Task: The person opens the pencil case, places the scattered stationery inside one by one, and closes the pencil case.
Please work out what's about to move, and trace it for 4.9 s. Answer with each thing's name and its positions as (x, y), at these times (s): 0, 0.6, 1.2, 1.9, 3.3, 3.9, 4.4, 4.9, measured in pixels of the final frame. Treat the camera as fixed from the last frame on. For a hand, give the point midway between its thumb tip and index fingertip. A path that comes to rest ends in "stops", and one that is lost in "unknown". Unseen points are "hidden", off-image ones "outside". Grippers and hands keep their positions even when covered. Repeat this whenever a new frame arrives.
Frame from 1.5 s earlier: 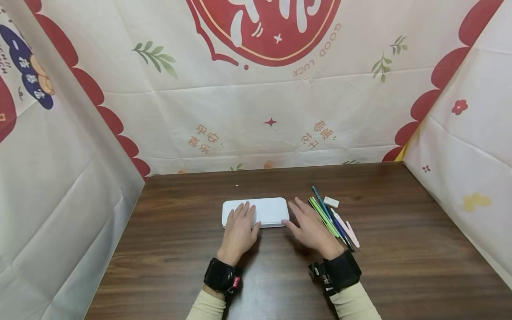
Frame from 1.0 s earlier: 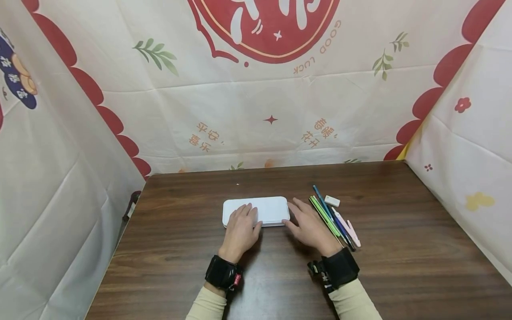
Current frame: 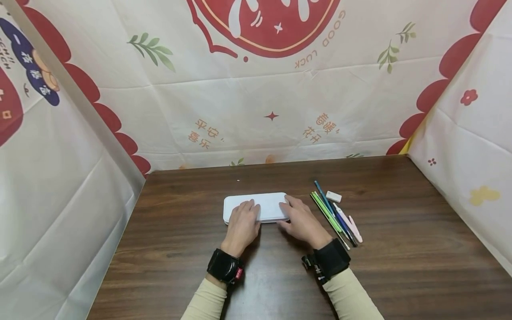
left hand: (267, 214) (265, 217) (268, 214) (275, 209) (277, 212) (269, 210) (261, 212) (262, 210)

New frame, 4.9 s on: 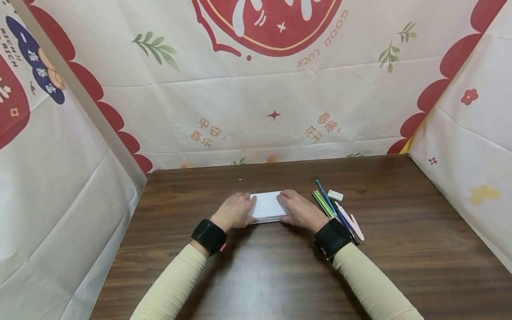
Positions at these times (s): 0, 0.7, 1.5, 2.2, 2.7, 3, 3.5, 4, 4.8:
left hand: (265, 209) (263, 211) (263, 203) (264, 196) (263, 186) (262, 181) (261, 175) (261, 173) (260, 177)
right hand: (286, 208) (287, 207) (293, 204) (290, 213) (288, 226) stops

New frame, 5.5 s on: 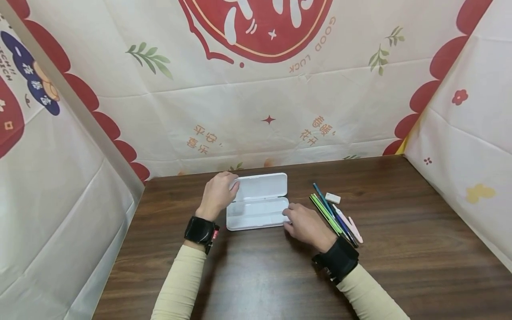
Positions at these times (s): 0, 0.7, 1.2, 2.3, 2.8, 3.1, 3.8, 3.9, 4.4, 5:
lime green pen: (326, 214) (326, 214) (326, 214) (317, 206) (316, 206) (316, 206) (316, 206) (316, 205) (317, 195) (316, 188)
left hand: (246, 180) (237, 192) (235, 199) (239, 202) (239, 202) (240, 202) (243, 203) (243, 203) (246, 204) (249, 203)
right hand: (292, 220) (306, 210) (325, 202) (329, 213) (330, 215) (330, 214) (332, 211) (331, 211) (328, 200) (327, 194)

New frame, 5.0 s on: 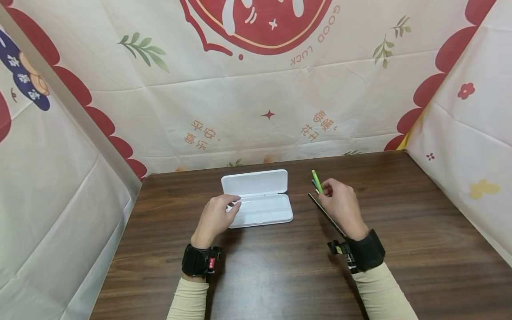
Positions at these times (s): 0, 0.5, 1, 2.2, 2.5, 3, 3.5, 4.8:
lime green pen: (319, 187) (311, 186) (304, 189) (281, 204) (277, 205) (275, 205) (272, 205) (262, 202)
left hand: (249, 201) (251, 202) (254, 202) (277, 210) (279, 210) (282, 207) (278, 210) (266, 204)
right hand: (329, 192) (321, 191) (313, 193) (289, 205) (285, 207) (282, 207) (284, 205) (316, 192)

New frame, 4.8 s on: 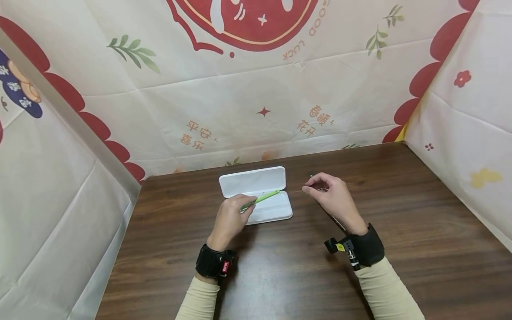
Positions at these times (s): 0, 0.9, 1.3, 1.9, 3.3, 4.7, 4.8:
left hand: (264, 202) (260, 201) (262, 201) (261, 203) (259, 202) (252, 200) (251, 201)
right hand: (314, 188) (324, 190) (325, 191) (323, 194) (322, 199) (328, 203) (328, 203)

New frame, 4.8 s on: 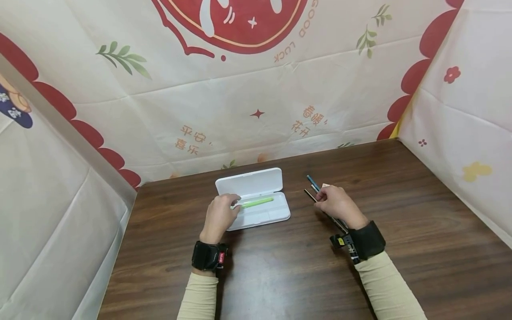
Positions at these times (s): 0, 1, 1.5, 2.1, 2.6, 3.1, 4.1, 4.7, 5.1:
black pencil: (327, 213) (323, 212) (320, 208) (319, 207) (319, 206) (316, 205) (300, 199) (291, 200) (289, 198)
left hand: (248, 203) (244, 202) (247, 202) (249, 202) (252, 202) (255, 203) (266, 206) (274, 209) (276, 209)
right hand: (324, 203) (327, 207) (330, 209) (329, 210) (325, 204) (320, 195) (307, 192) (301, 194) (298, 194)

